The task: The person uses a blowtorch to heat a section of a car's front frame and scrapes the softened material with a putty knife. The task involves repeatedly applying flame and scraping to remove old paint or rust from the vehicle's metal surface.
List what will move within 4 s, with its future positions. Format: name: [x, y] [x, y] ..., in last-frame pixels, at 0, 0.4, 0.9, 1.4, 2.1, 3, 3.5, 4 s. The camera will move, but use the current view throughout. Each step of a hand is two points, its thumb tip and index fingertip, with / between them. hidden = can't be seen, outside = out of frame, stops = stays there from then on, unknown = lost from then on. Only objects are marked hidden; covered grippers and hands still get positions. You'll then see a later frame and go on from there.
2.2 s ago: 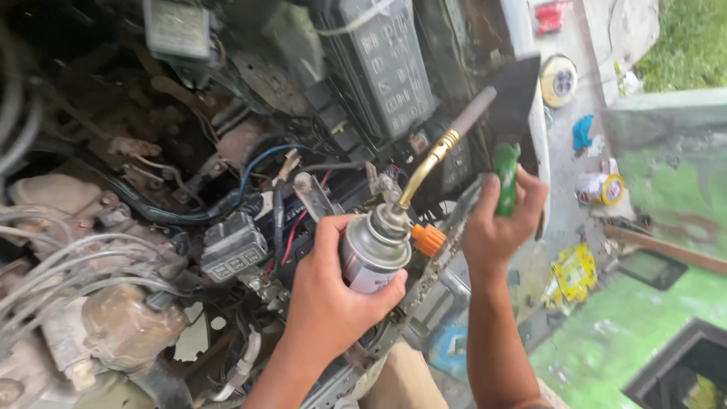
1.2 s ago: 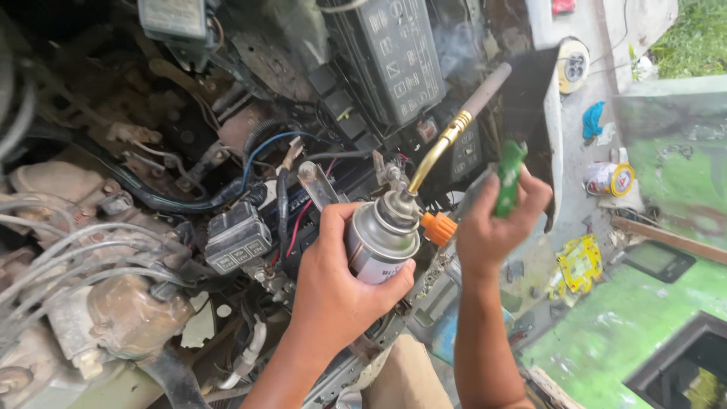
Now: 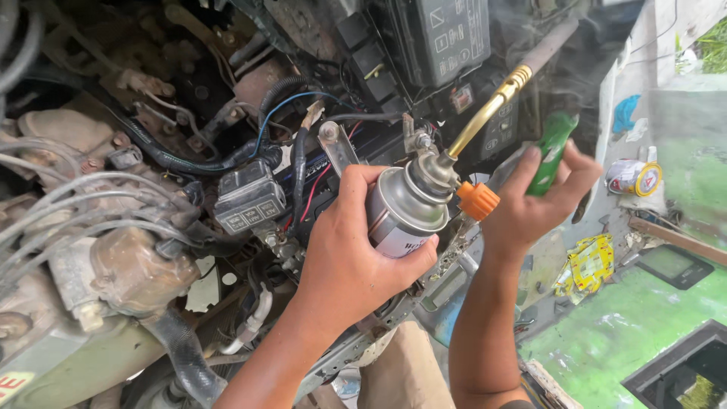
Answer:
butane blowtorch with canister: [417, 195] [416, 190] [422, 193] [427, 188] [426, 188] [427, 184] [419, 198] [423, 196]
putty knife with green handle: [562, 114] [564, 114] [572, 123] [564, 120] [563, 138] [558, 132] [562, 134] [575, 138]
right hand: [544, 152]/[556, 159] [549, 155]/[560, 162] [553, 156]/[569, 160] [539, 161]/[553, 166] [540, 172]/[556, 178] [531, 168]/[547, 175] [539, 168]/[553, 176] [547, 173]/[565, 181]

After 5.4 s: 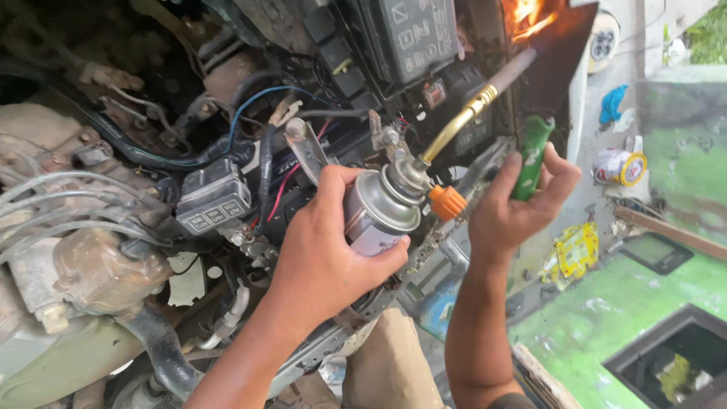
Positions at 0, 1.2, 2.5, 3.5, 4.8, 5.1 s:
putty knife with green handle: [541, 118] [531, 143] [583, 65] [578, 93] hidden hidden
right hand: [518, 163]/[534, 171] [512, 179]/[527, 183] [600, 77]/[658, 67] [585, 104]/[620, 116] unknown

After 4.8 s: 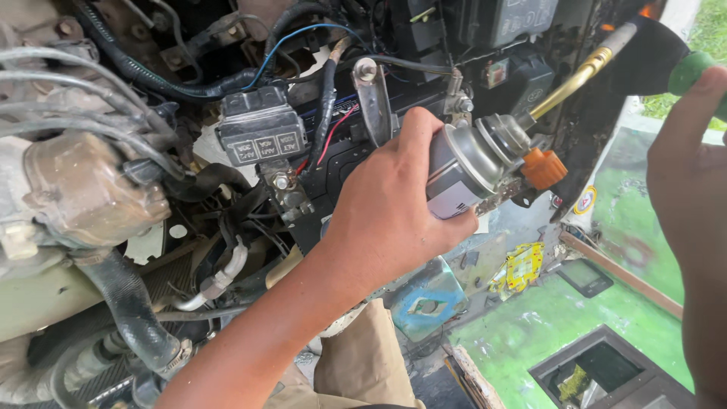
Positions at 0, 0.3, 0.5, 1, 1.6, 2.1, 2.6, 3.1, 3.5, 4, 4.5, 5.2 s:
butane blowtorch with canister: [480, 153] [477, 156] [478, 154] [458, 152] [454, 149] [454, 139] [450, 135] [454, 147] [456, 148] [474, 141] [462, 154] [464, 157]
putty knife with green handle: hidden hidden [667, 108] [724, 91] [600, 159] [576, 189] [572, 123] [573, 115] [573, 113] [572, 113] [579, 105] [612, 106]
left hand: [467, 214]/[434, 148] [465, 213]/[433, 150] [466, 214]/[434, 148] [465, 207]/[426, 140] [461, 203]/[425, 137] [458, 195]/[421, 128] [460, 188]/[426, 117] [461, 197]/[428, 127] [465, 200]/[429, 130] [494, 194]/[450, 105] [483, 206]/[438, 124] [477, 211]/[438, 137]

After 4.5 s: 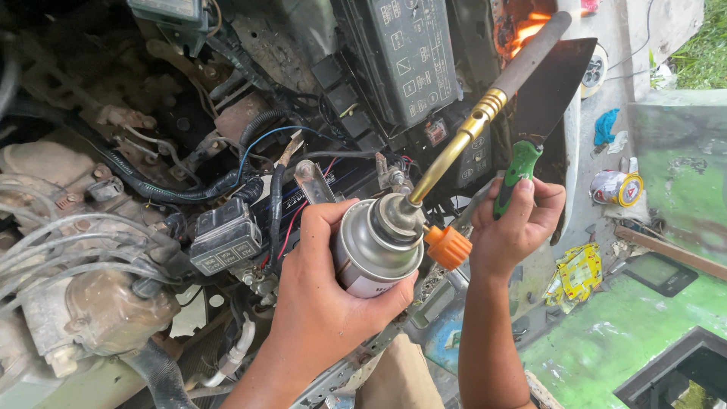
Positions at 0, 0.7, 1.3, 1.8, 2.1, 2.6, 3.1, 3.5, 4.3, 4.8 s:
butane blowtorch with canister: [386, 234] [394, 233] [400, 225] [420, 233] [419, 238] [414, 239] [402, 235] [391, 243] [404, 267] [397, 265]
putty knife with green handle: [528, 143] [556, 141] [572, 183] [540, 199] [529, 193] [525, 200] [530, 200] [550, 197] [534, 226] [530, 222]
left hand: [415, 277]/[360, 213] [416, 279]/[366, 222] [418, 269]/[373, 219] [418, 269]/[387, 212] [416, 269]/[386, 216] [414, 275]/[380, 220] [420, 272]/[370, 222] [419, 285]/[365, 234] [428, 314]/[376, 257] [420, 308]/[369, 259]
right hand: [527, 183]/[527, 192] [563, 177]/[567, 188] [581, 228]/[586, 232] [542, 245]/[550, 240] [532, 238]/[542, 234] [528, 244]/[537, 241] [533, 246]/[541, 244] [553, 244]/[563, 242] [448, 289]/[475, 263] [450, 286]/[472, 260]

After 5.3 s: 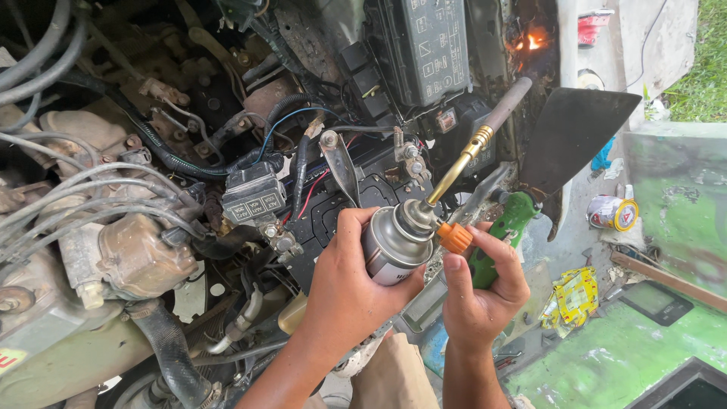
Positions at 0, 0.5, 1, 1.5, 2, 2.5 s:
butane blowtorch with canister: [406, 233] [401, 229] [410, 218] [408, 203] stops
putty knife with green handle: [526, 195] [540, 190] [552, 135] [543, 134] [540, 131] [562, 128]
left hand: [423, 271]/[379, 221] [418, 267]/[376, 219] [425, 258]/[382, 210] [424, 245]/[382, 197] stops
right hand: [455, 253]/[471, 236] [518, 243]/[543, 216] [541, 178]/[561, 155] [528, 174]/[547, 157] [523, 167]/[538, 157] [552, 164]/[566, 150]

